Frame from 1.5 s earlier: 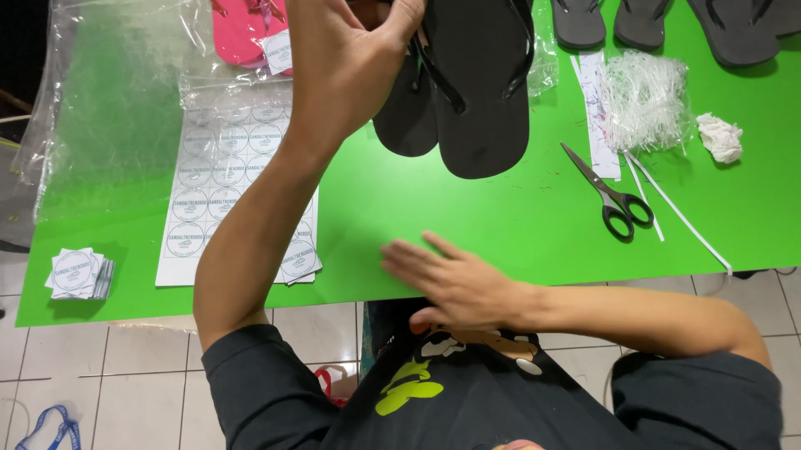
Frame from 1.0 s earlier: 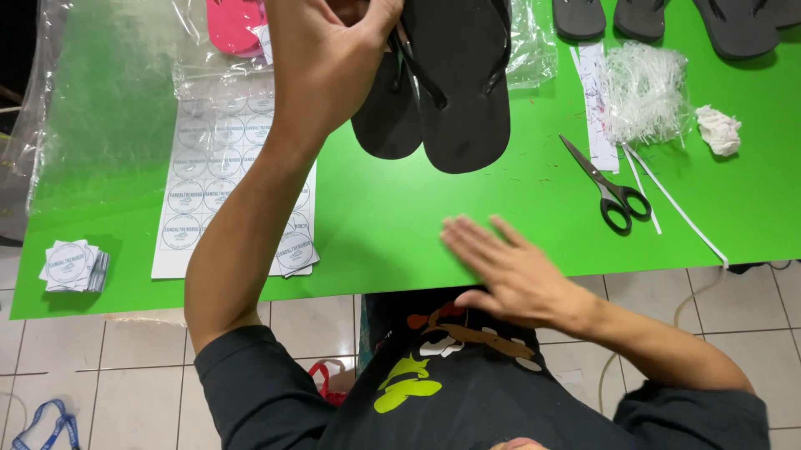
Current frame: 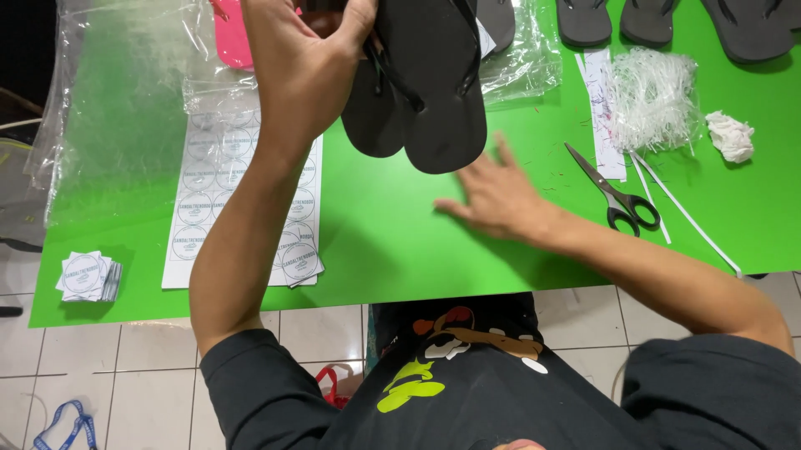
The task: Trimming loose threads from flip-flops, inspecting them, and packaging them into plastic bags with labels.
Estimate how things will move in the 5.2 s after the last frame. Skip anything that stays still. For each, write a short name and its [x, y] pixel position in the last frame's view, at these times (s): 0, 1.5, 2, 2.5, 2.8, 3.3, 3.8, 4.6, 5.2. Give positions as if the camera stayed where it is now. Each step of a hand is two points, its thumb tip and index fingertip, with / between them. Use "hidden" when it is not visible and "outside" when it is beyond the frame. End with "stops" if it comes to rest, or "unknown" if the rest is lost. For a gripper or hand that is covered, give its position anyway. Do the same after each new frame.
black flip-flop (right foot): [433, 53] [431, 84] [383, 86] [414, 84] [417, 81] [416, 73] [419, 76] [420, 86] [416, 85]
black flip-flop (left foot): [368, 65] [368, 78] [317, 76] [349, 72] [357, 68] [360, 64] [366, 64] [368, 72] [364, 75]
black-handled scissors: [613, 194] [480, 209] [444, 218] [444, 218] [444, 218] [444, 218] [444, 218] [444, 218] [465, 217]
left hand: outside/[337, 23] [388, 63]/[387, 52] [343, 65]/[340, 55] [377, 63]/[376, 51] [380, 61]/[379, 49] [385, 63]/[384, 52] [392, 61]/[391, 49] [394, 71]/[395, 60] [388, 68]/[389, 56]
right hand: [436, 200]/[454, 142] [482, 216]/[493, 213] [535, 288]/[530, 219] [539, 184]/[580, 127] [530, 173]/[557, 117] [568, 207]/[588, 151] [527, 137]/[568, 81] [558, 148]/[588, 101] [467, 247]/[472, 218]

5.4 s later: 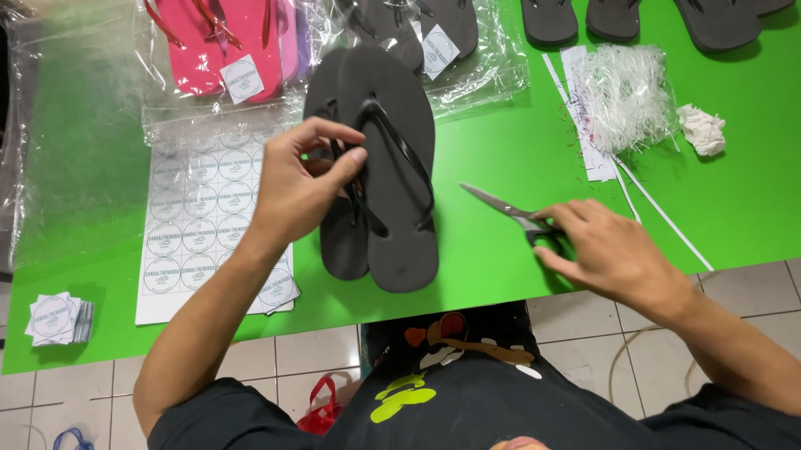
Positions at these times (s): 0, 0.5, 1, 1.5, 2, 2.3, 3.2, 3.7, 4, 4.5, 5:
black flip-flop (right foot): [393, 169] [457, 224] [484, 239] [486, 226] [483, 221] [483, 223] [483, 223] [483, 223] [481, 226] [473, 238] [471, 258]
black flip-flop (left foot): [335, 169] [392, 233] [371, 248] [373, 252] [383, 250] stops
black-handled scissors: [526, 220] [563, 206] stops
left hand: [359, 154]/[360, 136] [419, 219]/[422, 179] [374, 221]/[393, 183] [374, 199]/[393, 181] [374, 216]/[389, 181] [342, 227]/[373, 190] [412, 304]/[410, 278] [396, 262]/[378, 234] [428, 285]/[405, 242] [471, 304]/[430, 233] [455, 287]/[446, 229]
right hand: [539, 254]/[543, 222] [488, 227]/[477, 190] [474, 208]/[454, 179] [477, 171]/[468, 171] [511, 191]/[481, 157] [532, 214]/[529, 198] [500, 264]/[498, 255] [501, 243]/[498, 230] [506, 221]/[506, 190] [493, 285]/[516, 247] [518, 317]/[478, 286]

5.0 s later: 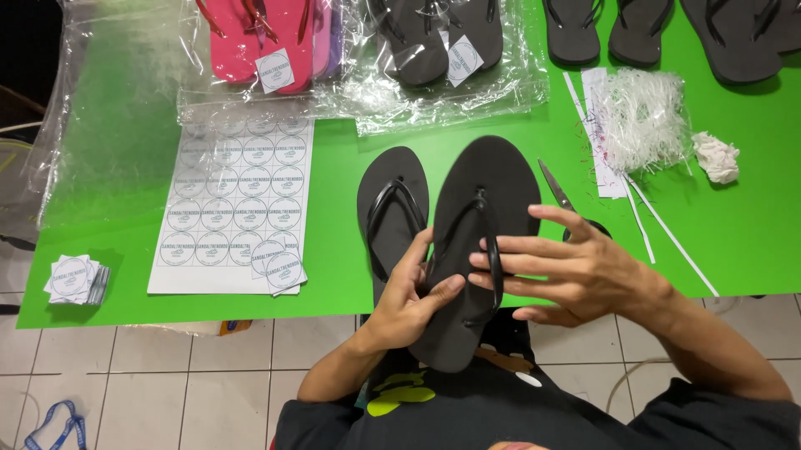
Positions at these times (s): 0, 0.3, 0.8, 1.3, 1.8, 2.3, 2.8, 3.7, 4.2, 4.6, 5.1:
black flip-flop (right foot): [476, 250] [471, 245] [461, 228] [475, 231] [468, 235] [476, 242] [482, 242] [433, 202] [435, 184] [415, 152] [461, 152]
left hand: [457, 275]/[453, 219] [459, 267]/[453, 219] [452, 255]/[440, 206] [459, 256]/[452, 205] [458, 258]/[452, 210] [465, 266]/[460, 216] [457, 267]/[456, 215] [422, 224]/[407, 178] [406, 203]/[399, 157] [387, 168]/[398, 137] [450, 148]/[429, 131]
right hand: [516, 305]/[480, 275] [540, 190]/[544, 119] [544, 207]/[555, 125] [552, 224]/[557, 128] [545, 245]/[544, 163] [524, 248]/[499, 186] [516, 154]/[505, 127] [501, 261]/[473, 248] [449, 308]/[428, 221] [473, 355]/[435, 326] [496, 248]/[477, 246]

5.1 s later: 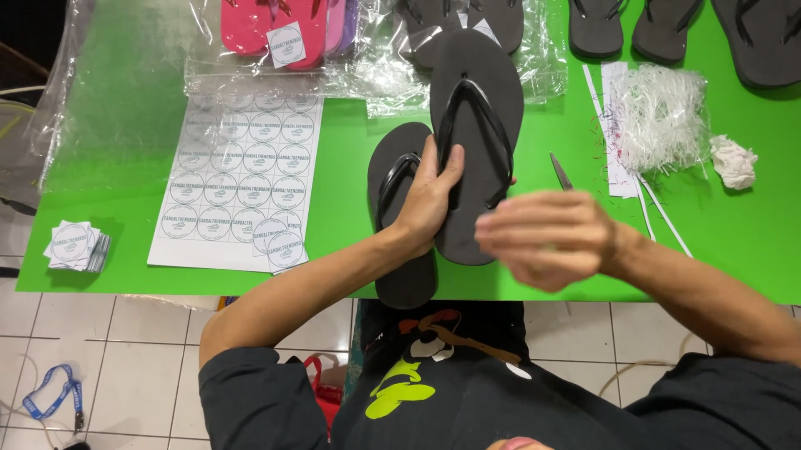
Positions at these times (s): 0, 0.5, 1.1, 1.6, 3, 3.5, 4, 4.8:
black flip-flop (right foot): [476, 148] [495, 159] [502, 163] [532, 160] [506, 205] [509, 213] [506, 236] [495, 186]
left hand: [467, 142]/[445, 124] [499, 210]/[488, 145] [499, 213]/[486, 149] [480, 219]/[518, 194] [469, 174]/[448, 129] [477, 175]/[465, 132] [491, 186]/[496, 148] [477, 178]/[478, 153]
right hand: [508, 248]/[488, 244] [469, 189]/[503, 102] [507, 177]/[536, 97] [535, 173]/[572, 92] [528, 180]/[537, 113] [513, 176]/[512, 108] [501, 167]/[501, 123] [511, 150]/[515, 96]

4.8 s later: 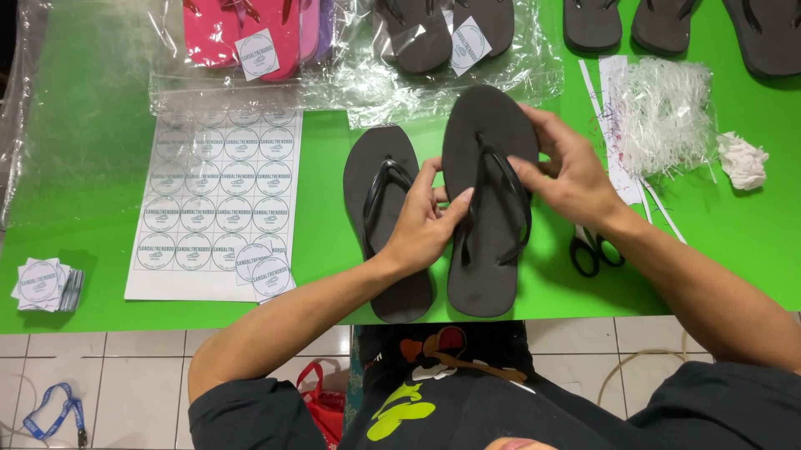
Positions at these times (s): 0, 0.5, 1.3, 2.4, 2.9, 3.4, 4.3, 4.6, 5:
black flip-flop (right foot): [488, 202] [491, 206] [482, 194] [461, 179] [500, 146] [537, 203] [545, 205] stops
black flip-flop (left foot): [387, 225] [387, 225] [387, 225] [387, 225] [387, 225] [399, 228] [444, 234] [456, 247] [443, 243]
left hand: [468, 194]/[468, 166] [471, 198]/[471, 173] [460, 187]/[459, 160] [439, 168]/[431, 159] [444, 177]/[448, 137] [392, 175]/[367, 174] [440, 173]/[444, 149] [465, 182]/[452, 203] [442, 177]/[449, 175]
right hand: [504, 166]/[506, 105] [579, 88]/[574, 68] [532, 162]/[517, 102] [516, 341]/[500, 327] [534, 223]/[564, 143] [563, 248]/[553, 209] [463, 220]/[476, 118] [499, 166]/[483, 137] [492, 224]/[455, 147]

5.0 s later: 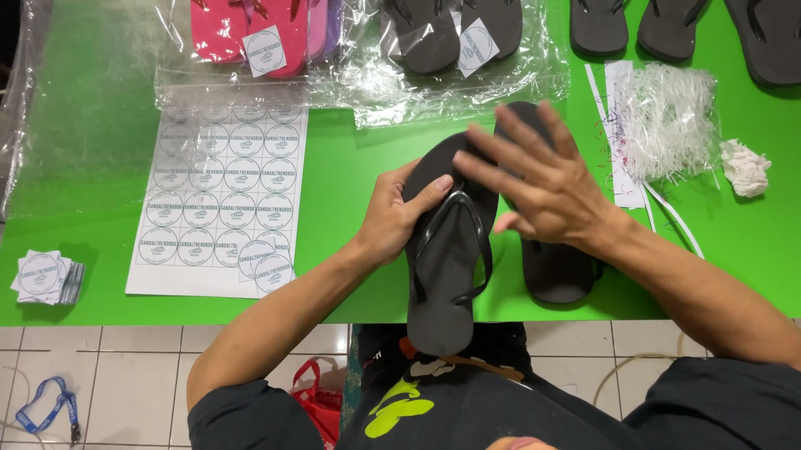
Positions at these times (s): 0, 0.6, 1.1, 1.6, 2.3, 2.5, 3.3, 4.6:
black flip-flop (left foot): [448, 243] [442, 254] [466, 246] [494, 206] [494, 206] [510, 193] [487, 157] [441, 118]
left hand: [448, 176]/[454, 174] [455, 187]/[464, 180] [441, 182]/[444, 156] [442, 180]/[447, 138] [504, 275]/[521, 211] [492, 271]/[492, 264] [461, 187]/[474, 168] [401, 152]/[423, 144]
right hand: [498, 224]/[462, 147] [506, 209]/[475, 139] [492, 187]/[484, 170] [550, 133]/[549, 133] [539, 141]/[539, 134] [557, 121]/[559, 120] [556, 166]/[570, 107] [453, 273]/[432, 246]

